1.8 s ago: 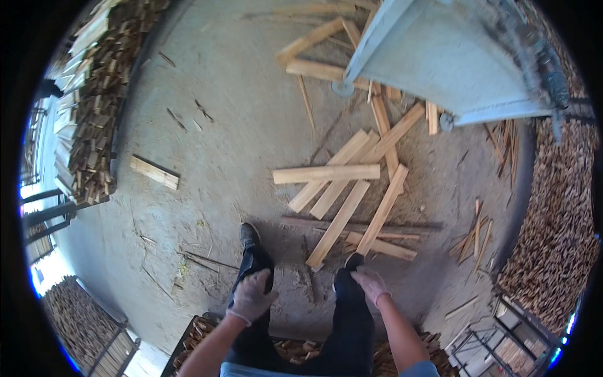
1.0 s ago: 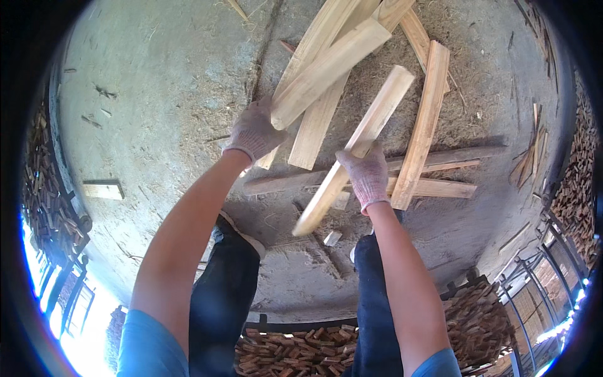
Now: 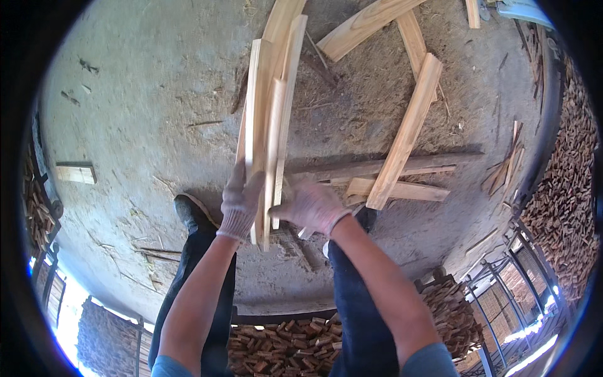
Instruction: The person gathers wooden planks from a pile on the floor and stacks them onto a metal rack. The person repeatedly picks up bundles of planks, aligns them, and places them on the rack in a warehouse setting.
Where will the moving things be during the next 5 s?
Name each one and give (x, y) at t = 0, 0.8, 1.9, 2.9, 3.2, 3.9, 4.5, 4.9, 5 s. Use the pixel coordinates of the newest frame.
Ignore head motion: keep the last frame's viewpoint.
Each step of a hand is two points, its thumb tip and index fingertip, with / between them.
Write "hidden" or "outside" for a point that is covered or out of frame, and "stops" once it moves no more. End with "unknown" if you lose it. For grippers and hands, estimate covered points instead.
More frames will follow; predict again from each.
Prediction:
pale wooden plank: (256, 137) (285, 132) (268, 135) (268, 135) (268, 135) hidden hidden hidden hidden
pale wooden plank: (274, 151) (299, 152) (293, 159) hidden hidden hidden hidden hidden hidden
pale wooden plank: (265, 104) (264, 105) (255, 148) (249, 142) (249, 142) (261, 157) (189, 322) hidden hidden
pale wooden plank: (287, 113) (305, 114) (305, 114) hidden hidden hidden hidden hidden hidden
long tan plank: (408, 132) (408, 132) (408, 132) (333, 125) (338, 121) (330, 114) (241, 197) (74, 345) outside
tan wooden plank: (367, 23) (367, 23) (380, 17) (302, 126) (308, 107) (312, 123) (226, 211) (92, 339) (120, 373)
long grained plank: (414, 45) (414, 45) (414, 45) (414, 45) (408, 21) (281, 132) (134, 330) hidden hidden
left hand: (265, 177)/(249, 164) (258, 167)/(247, 165) (268, 208)/(239, 188) (283, 180)/(237, 159) (290, 183)/(243, 154) (272, 158)/(267, 159) (239, 306)/(253, 256) outside/(173, 361) outside
right hand: (276, 199)/(293, 191) (366, 59)/(380, 69) (371, 57)/(353, 36) (335, 144)/(363, 118) (414, 71)/(435, 64) (313, 139)/(320, 140) (266, 300)/(272, 263) outside outside

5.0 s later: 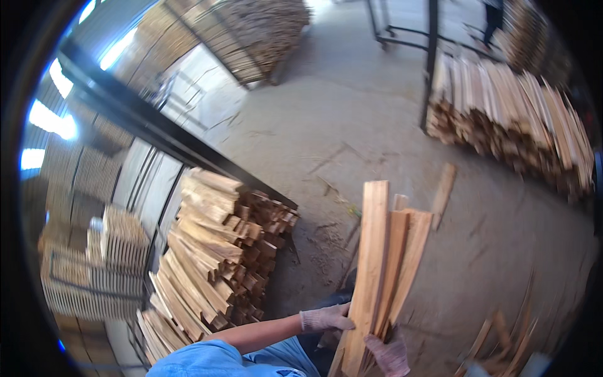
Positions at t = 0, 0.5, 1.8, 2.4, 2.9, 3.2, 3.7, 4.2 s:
long grained plank: (368, 278) (171, 236) hidden hidden hidden hidden hidden hidden
tan wooden plank: hidden hidden hidden outside outside outside (496, 363) (549, 330)
left hand: (352, 327)/(369, 307) (206, 264)/(226, 252) (396, 229)/(394, 222) (511, 253)/(506, 246) (520, 320)/(522, 314) (512, 331)/(513, 326) (510, 333)/(511, 325) (518, 319)/(520, 308)
right hand: (364, 338)/(375, 321) (195, 252)/(206, 230) (415, 371)/(406, 372) (499, 358)/(489, 362) (496, 369)/(485, 375) outside (490, 353)/(477, 359) (544, 331)/(534, 337)

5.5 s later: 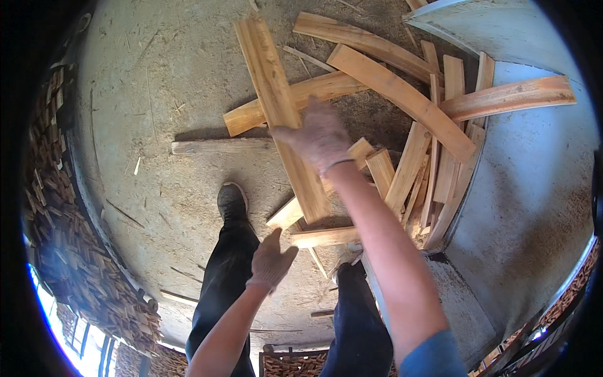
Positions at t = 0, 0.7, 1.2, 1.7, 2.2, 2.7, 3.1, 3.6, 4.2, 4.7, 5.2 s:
tan wooden plank: (273, 123) (273, 123) (273, 123) (265, 108) (260, 95) (284, 74) stops
golden grained plank: (282, 118) (273, 114) (273, 114) (273, 106) (271, 94) (293, 86) stops
orange-tan plank: (405, 97) (354, 146) (237, 125) (236, 114) (236, 114) (236, 114) (236, 114) (236, 114) (236, 114) hidden hidden
light tan plank: (325, 184) (331, 211) (209, 112) (213, 107) (213, 107) (213, 107) (213, 107) (213, 107) (213, 107) hidden hidden
wide golden plank: (300, 96) (300, 96) (300, 96) (301, 106) (334, 118) (273, 112) (256, 119) (286, 168) stops
wide tan plank: hidden hidden (373, 89) (373, 89) (373, 89) (387, 91) (313, 119) (293, 155) stops
small bunch of pale planks: (407, 170) (407, 170) (407, 170) (407, 170) (407, 170) (407, 170) (407, 170) (390, 178) (317, 161) (222, 120) (213, 110)
light wooden plank: (325, 237) (325, 237) (325, 237) (325, 237) (325, 237) (325, 237) (325, 237) (325, 237) (325, 237) (325, 237) (346, 240)
thin wooden strip: hidden hidden hidden hidden hidden hidden hidden hidden (348, 155) (332, 225) (282, 231)
left hand: (294, 247)/(276, 227) (313, 261)/(305, 260) (238, 159)/(222, 153) (304, 182)/(306, 157) (284, 188)/(278, 168) (284, 177)/(275, 153) (283, 168)/(283, 141) (372, 199)/(358, 191) (325, 152)/(311, 150) (218, 61)/(206, 57) (303, 305)/(295, 263)
right hand: (290, 124)/(317, 102) (354, 184)/(369, 173) (288, 154)/(308, 126) (342, 110)/(346, 90) (378, 166)/(397, 148) (405, 125)/(422, 98) (320, 170)/(344, 148) (375, 199)/(407, 191) (352, 196)/(348, 192) (329, 225)/(322, 233) (325, 239)/(328, 249)

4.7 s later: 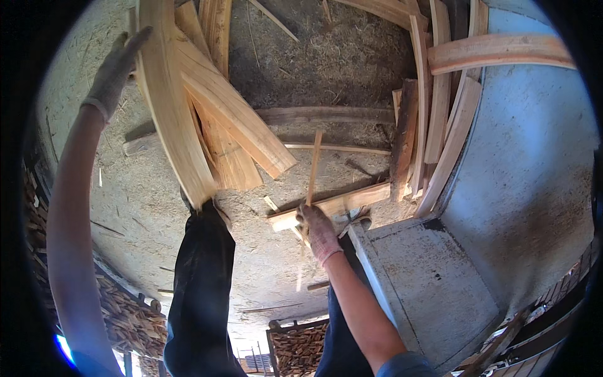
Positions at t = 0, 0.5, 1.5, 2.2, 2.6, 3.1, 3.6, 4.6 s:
small bunch of pale planks: (170, 104) (153, 93) stops
light wooden plank: (332, 205) (335, 213) outside stops
thin wooden strip: (310, 203) (253, 216) (253, 216) (253, 216) (253, 216) (253, 216) hidden hidden
long narrow plank: (421, 104) (421, 104) (403, 95) (186, 102) stops
dark bark-edged plank: (404, 137) (404, 137) hidden (362, 145) (380, 125) (228, 92) (278, 171) hidden
yellowish wooden plank: hidden hidden (377, 112) (379, 134) (365, 127) (191, 105) (184, 105) (184, 105)
reddish streaked plank: (499, 51) (499, 51) (499, 51) (499, 51) (499, 51) (499, 51) (499, 51) (517, 49)
left hand: (147, 41)/(140, 40) (280, 307)/(263, 262) (284, 265)/(264, 236) (291, 274)/(275, 241) (301, 274)/(279, 242) (297, 265)/(275, 235) (237, 219)/(213, 196) (272, 247)/(255, 218)
right hand: (308, 201)/(302, 209) (307, 214)/(314, 223) (401, 134)/(409, 134) (352, 155)/(396, 131) (371, 149)/(389, 138) (207, 79)/(229, 78) (264, 150)/(282, 152) (498, 61)/(496, 44)

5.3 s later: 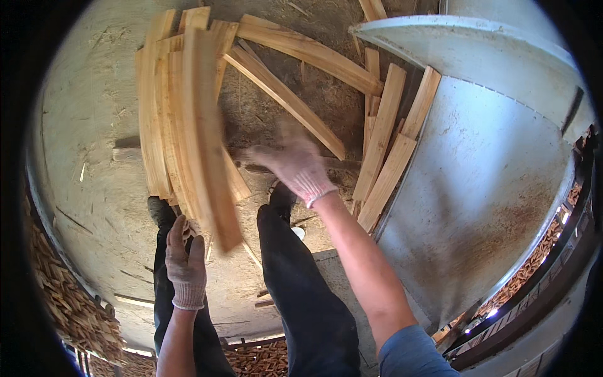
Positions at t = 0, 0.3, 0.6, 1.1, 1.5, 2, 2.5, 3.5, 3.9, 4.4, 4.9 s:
reddish streaked plank: (207, 141) (213, 110) (213, 110) (213, 110) (213, 110) hidden hidden hidden hidden hidden hidden
long pale plank: (421, 104) (421, 104) (424, 117) (378, 116) (227, 133) (194, 220) stops
wide pale plank: (388, 181) (383, 189) (387, 194) (351, 205) (298, 163) (241, 109) stops
pair of tan planks: (380, 132) (380, 132) (380, 132) (380, 132) (380, 132) (381, 135) (377, 148) (277, 111) (196, 128) (200, 133) (200, 133)
smooth tan plank: (285, 99) (285, 99) (285, 99) (285, 99) (285, 99) (285, 99) (298, 106) (175, 126) (150, 29) hidden hidden
brownish wooden plank: hidden hidden hidden (397, 144) (397, 144) (397, 144) (397, 144) (397, 144) (397, 144) (383, 173) (314, 165)
left hand: (200, 241)/(187, 220) (230, 261)/(218, 233) (239, 262)/(232, 237) (303, 142)/(286, 117) (236, 138)/(234, 134) (262, 189)/(247, 154) (304, 115)/(298, 119) (174, 149)/(172, 133) (179, 131)/(139, 114) (223, 148)/(219, 108) (317, 201)/(300, 171)
right hand: (270, 149)/(297, 129) (375, 160)/(400, 166) (392, 162)/(401, 167) (341, 186)/(354, 173) (277, 154)/(289, 154) (345, 149)/(378, 153) (361, 177)/(375, 173) (280, 193)/(295, 188) (239, 170)/(258, 143) (383, 160)/(387, 163) (308, 160)/(322, 144)

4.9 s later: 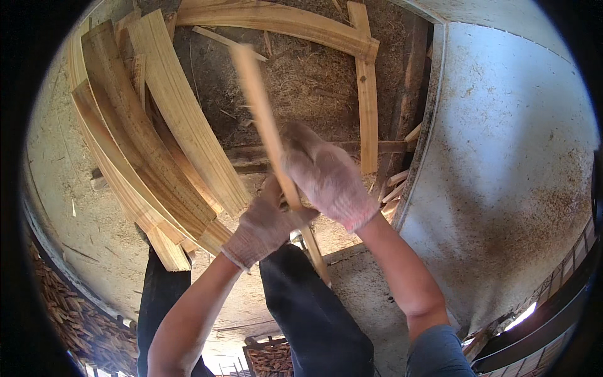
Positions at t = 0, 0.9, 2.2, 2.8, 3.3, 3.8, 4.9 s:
wide pale plank: (184, 113) (184, 113) (184, 113) (135, 76) (139, 72) hidden hidden
brownish wooden plank: (281, 165) (167, 179) (128, 196) (120, 185) (120, 182) (157, 236) hidden
long golden plank: (281, 19) (281, 19) (281, 19) (144, 120) (157, 111) (228, 133) hidden
left hand: (305, 207)/(282, 168) (172, 196)/(188, 188) (100, 186)/(101, 175) (103, 159)/(114, 154) (95, 140)/(112, 135) (129, 214)/(148, 196) unknown
right hand: (280, 155)/(305, 128) (393, 138)/(403, 130) (249, 102)/(248, 103) (184, 115)/(204, 120) (194, 90)/(186, 109) (252, 159)/(240, 155) unknown

